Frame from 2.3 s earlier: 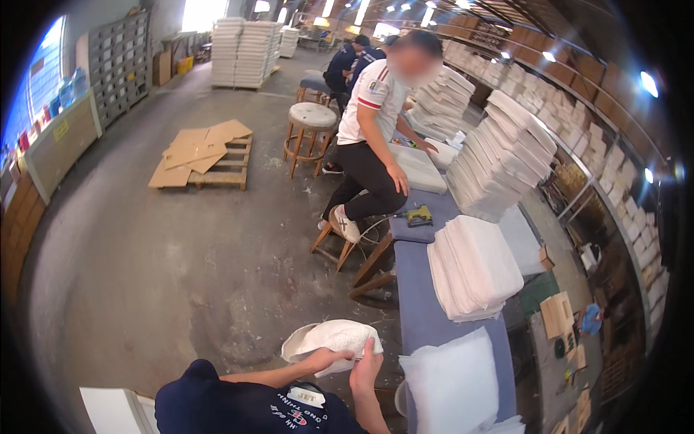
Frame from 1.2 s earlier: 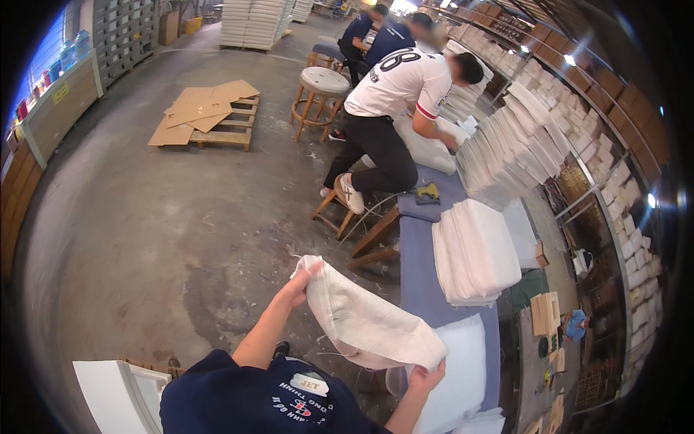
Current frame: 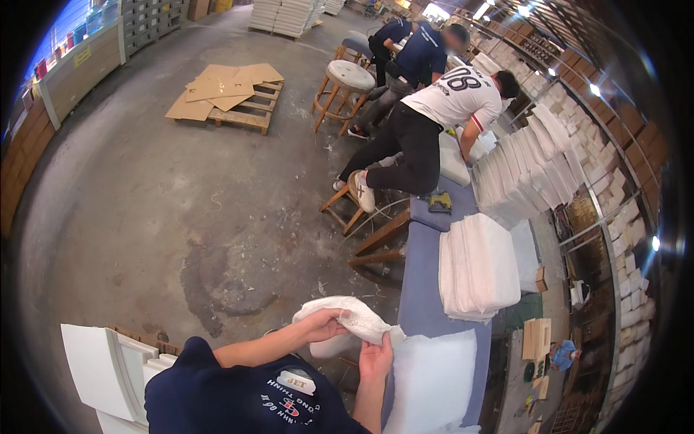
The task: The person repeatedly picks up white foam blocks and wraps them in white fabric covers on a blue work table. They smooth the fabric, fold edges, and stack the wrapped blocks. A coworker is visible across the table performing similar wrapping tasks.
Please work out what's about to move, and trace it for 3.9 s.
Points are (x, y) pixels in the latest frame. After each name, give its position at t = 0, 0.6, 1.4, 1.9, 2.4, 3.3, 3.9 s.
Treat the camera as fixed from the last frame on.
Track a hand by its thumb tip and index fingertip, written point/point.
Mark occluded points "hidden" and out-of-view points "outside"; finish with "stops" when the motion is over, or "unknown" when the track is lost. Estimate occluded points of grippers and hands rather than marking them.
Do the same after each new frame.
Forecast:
white fabric cushion cover: (345, 319) (367, 347) (344, 332) (351, 324) (491, 332) (434, 387) (418, 384)
left hand: (349, 315)/(356, 309) (310, 298)/(316, 291) (293, 257)/(303, 263) (288, 243)/(300, 247) (502, 224)/(505, 226) (415, 324)/(409, 326) (394, 327)/(387, 328)
right hand: (387, 333)/(385, 324) (435, 392)/(425, 365) (415, 380)/(408, 368) (419, 380)/(413, 367) (523, 409)/(524, 397) outside outside

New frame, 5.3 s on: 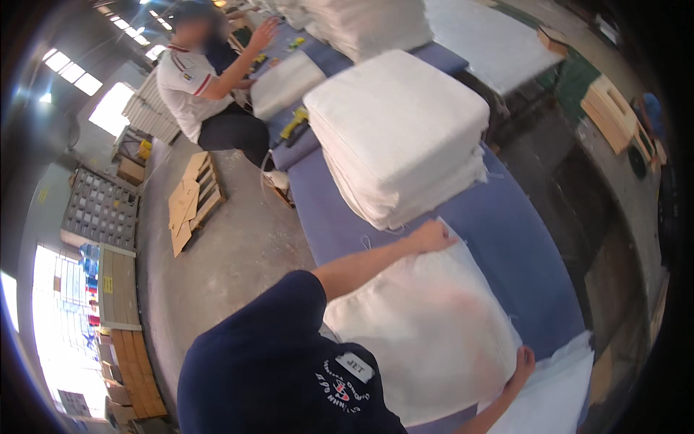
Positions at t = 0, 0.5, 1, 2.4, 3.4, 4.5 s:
white fabric cushion cover: (423, 331) (430, 328) (432, 331) (430, 336) (408, 350) (407, 341)
left hand: (455, 242)/(442, 244) (457, 232)/(441, 234) (456, 228)/(440, 228) (478, 280)/(477, 273) (353, 291)/(352, 276) (356, 288)/(358, 270)
right hand: (521, 350)/(521, 348) (520, 330)/(521, 335) (520, 330)/(522, 335) (498, 297)/(494, 301) (402, 415)/(404, 406) (393, 405)/(386, 399)

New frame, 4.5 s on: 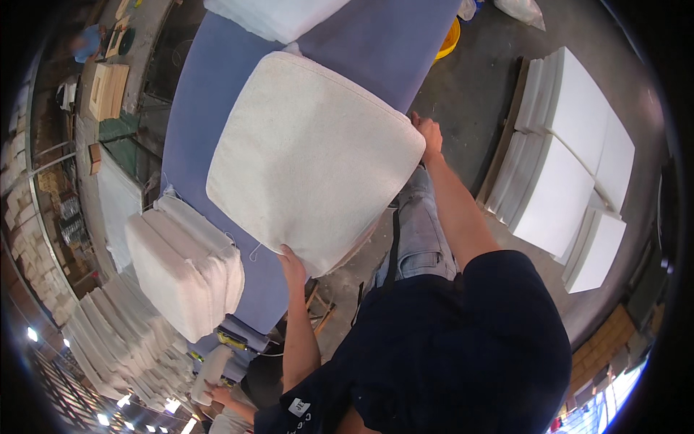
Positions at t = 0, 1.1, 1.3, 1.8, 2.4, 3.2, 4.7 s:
white fabric cushion cover: (312, 161) (326, 139) (334, 137) (327, 142) (340, 186) (350, 176) (322, 182)
left hand: (283, 244)/(281, 245) (334, 236)/(342, 228) (339, 234)/(340, 223) (313, 269)/(325, 263) (328, 266)/(321, 267) (300, 242)/(281, 248) (323, 259)/(330, 261)
right hand: (412, 114)/(416, 127) (329, 95)/(335, 81) (333, 92)/(341, 78) (340, 99)/(343, 80) (426, 143)/(436, 131) (307, 67)/(329, 60) (412, 127)/(413, 122)

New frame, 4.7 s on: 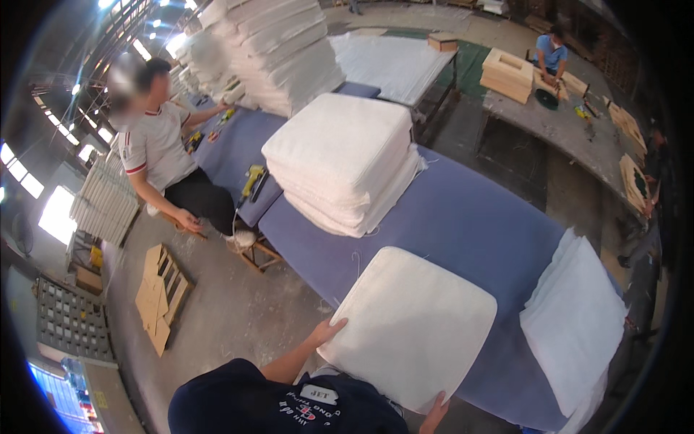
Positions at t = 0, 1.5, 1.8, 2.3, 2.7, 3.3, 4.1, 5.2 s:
white fabric cushion cover: (410, 325) (333, 139) (331, 140) (328, 134) (335, 136) stops
left hand: (345, 321)/(335, 318) (279, 124)/(275, 133) (278, 124)/(275, 137) (261, 124)/(266, 128) (294, 299)/(292, 301) outside (425, 430)/(427, 424) outside
right hand: (443, 394)/(443, 391) (355, 152)/(372, 156) (352, 162)/(377, 165) (356, 205)/(371, 203) (378, 344)/(380, 343) outside (348, 428)/(348, 424) outside

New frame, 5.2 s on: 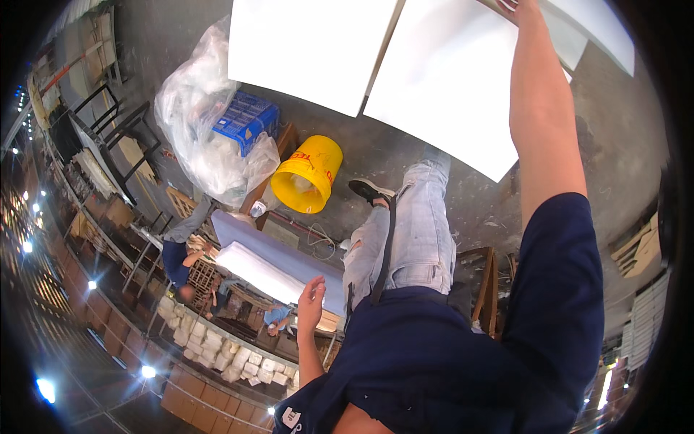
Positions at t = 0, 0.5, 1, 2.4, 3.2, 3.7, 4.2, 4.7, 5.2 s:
white foam block with wooden base: (588, 27) hidden outside (391, 346) (381, 336) (377, 335) (377, 328) (373, 328) (351, 385)
left hand: (323, 285)/(323, 278) (324, 272)/(325, 259) (356, 253)/(353, 242) (532, 254)/(534, 247) (428, 328)/(430, 335) (415, 295)/(416, 281) (409, 292)/(420, 277) (413, 305)/(419, 294) (393, 379)/(398, 373)
right hand: outside outside/(528, 0) (545, 65)/(544, 57) (415, 322)/(418, 317) (359, 298)/(362, 292) (341, 321)/(339, 317) (346, 306)/(340, 302) (336, 300)/(329, 296) (324, 361)/(313, 358)

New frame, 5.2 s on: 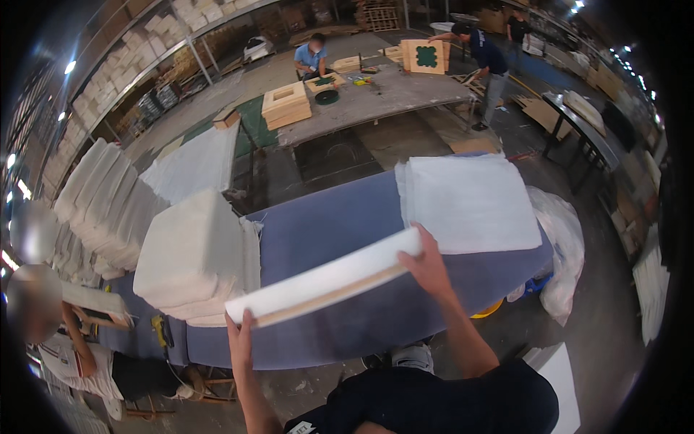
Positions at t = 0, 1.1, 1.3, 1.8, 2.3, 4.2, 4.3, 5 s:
white foam block with wooden base: (327, 278) (308, 254) (311, 261) (319, 268) (310, 270) (324, 324) (331, 325) (345, 299)
left hand: (246, 313)/(239, 304) (241, 278)/(235, 275) (248, 298)/(241, 295) (243, 311)/(241, 311) (244, 312)/(241, 311) (267, 351)/(287, 344) (268, 354)/(287, 347) (285, 357)/(278, 342)
right hand: (406, 251)/(416, 226) (394, 209)/(403, 191) (421, 231)/(427, 218) (421, 245)/(424, 238) (415, 249)/(415, 265) (408, 329)/(396, 324) (421, 324)/(407, 320) (429, 318)/(430, 306)

